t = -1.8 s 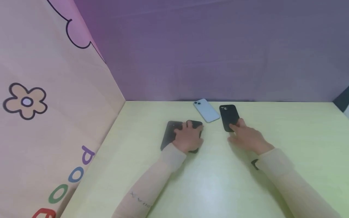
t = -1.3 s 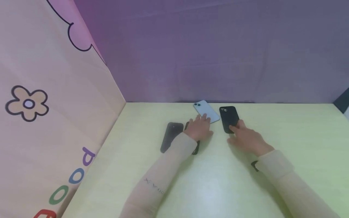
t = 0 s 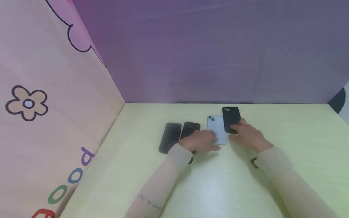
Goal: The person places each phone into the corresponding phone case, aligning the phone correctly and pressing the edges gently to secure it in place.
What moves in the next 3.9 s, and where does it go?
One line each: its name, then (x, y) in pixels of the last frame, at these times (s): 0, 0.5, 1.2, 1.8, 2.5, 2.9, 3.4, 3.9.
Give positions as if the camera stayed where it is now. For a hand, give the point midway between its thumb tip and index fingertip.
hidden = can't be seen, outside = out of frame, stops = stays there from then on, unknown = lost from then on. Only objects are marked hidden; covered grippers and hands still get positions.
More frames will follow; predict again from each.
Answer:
left hand: (220, 143) (219, 146) (221, 139) (218, 137) (215, 137) (215, 138) (214, 135) (214, 135)

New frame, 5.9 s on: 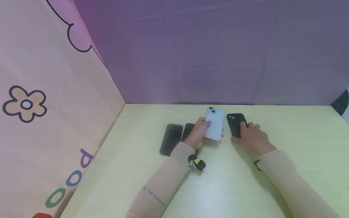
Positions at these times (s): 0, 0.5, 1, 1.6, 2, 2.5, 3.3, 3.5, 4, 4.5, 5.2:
black phone case: (238, 127) (238, 127) (240, 128) (240, 128) (240, 126) (238, 122) (239, 118) (239, 118) (237, 118) (235, 120) (233, 118)
right hand: (237, 130) (239, 130) (240, 131) (237, 128) (238, 126) (239, 122) (240, 117) (240, 117) (239, 117) (240, 116) (234, 118)

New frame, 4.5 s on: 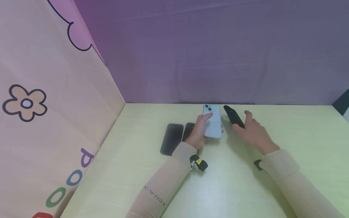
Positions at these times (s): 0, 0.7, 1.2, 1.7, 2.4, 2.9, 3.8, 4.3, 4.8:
light blue smartphone: (213, 121) (213, 122) (213, 122) (215, 124) (216, 125) stops
black phone case: (236, 119) (234, 118) (233, 118) (232, 118) (231, 117) (230, 119) (229, 119) stops
left hand: (212, 114) (212, 114) (213, 114) (216, 114) (217, 115) stops
right hand: (241, 116) (235, 118) (235, 117) (234, 117) (233, 117) (232, 118) (231, 120) (230, 120) (228, 122)

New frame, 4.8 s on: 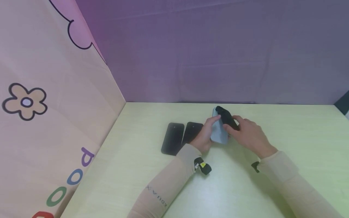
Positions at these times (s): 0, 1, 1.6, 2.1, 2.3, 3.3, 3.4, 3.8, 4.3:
right hand: (230, 121) (227, 124) (226, 125) stops

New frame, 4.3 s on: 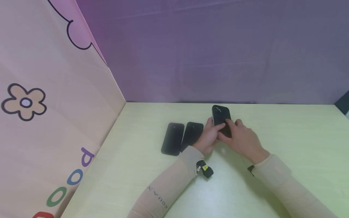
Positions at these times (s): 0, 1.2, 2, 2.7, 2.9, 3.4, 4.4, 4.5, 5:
light blue smartphone: (221, 123) (221, 121) (220, 119) (217, 116) (217, 116) (217, 116) (218, 118) (219, 118) (226, 122)
black phone case: (222, 122) (221, 121) (220, 119) (217, 116) (217, 116) (217, 116) (218, 118) (219, 118) (226, 122)
left hand: (223, 119) (219, 116) (218, 114) (216, 111) (215, 111) (215, 111) (215, 112) (217, 113) (225, 115)
right hand: (224, 125) (231, 121) (232, 130) (229, 129) (228, 129) (228, 130) (227, 129) (228, 127) (236, 115)

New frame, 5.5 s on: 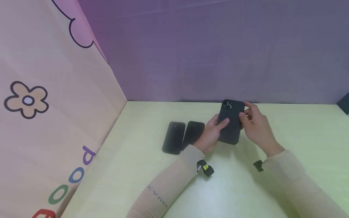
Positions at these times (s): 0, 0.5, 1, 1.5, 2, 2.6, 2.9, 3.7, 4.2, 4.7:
light blue smartphone: (231, 122) (233, 124) (235, 126) (235, 126) (236, 127) (239, 130) (240, 132) stops
black phone case: (231, 122) (233, 124) (235, 126) (235, 126) (236, 127) (239, 130) (240, 132) stops
left hand: (229, 115) (233, 118) (236, 121) (236, 120) (237, 121) (240, 124) (241, 124) (242, 125) stops

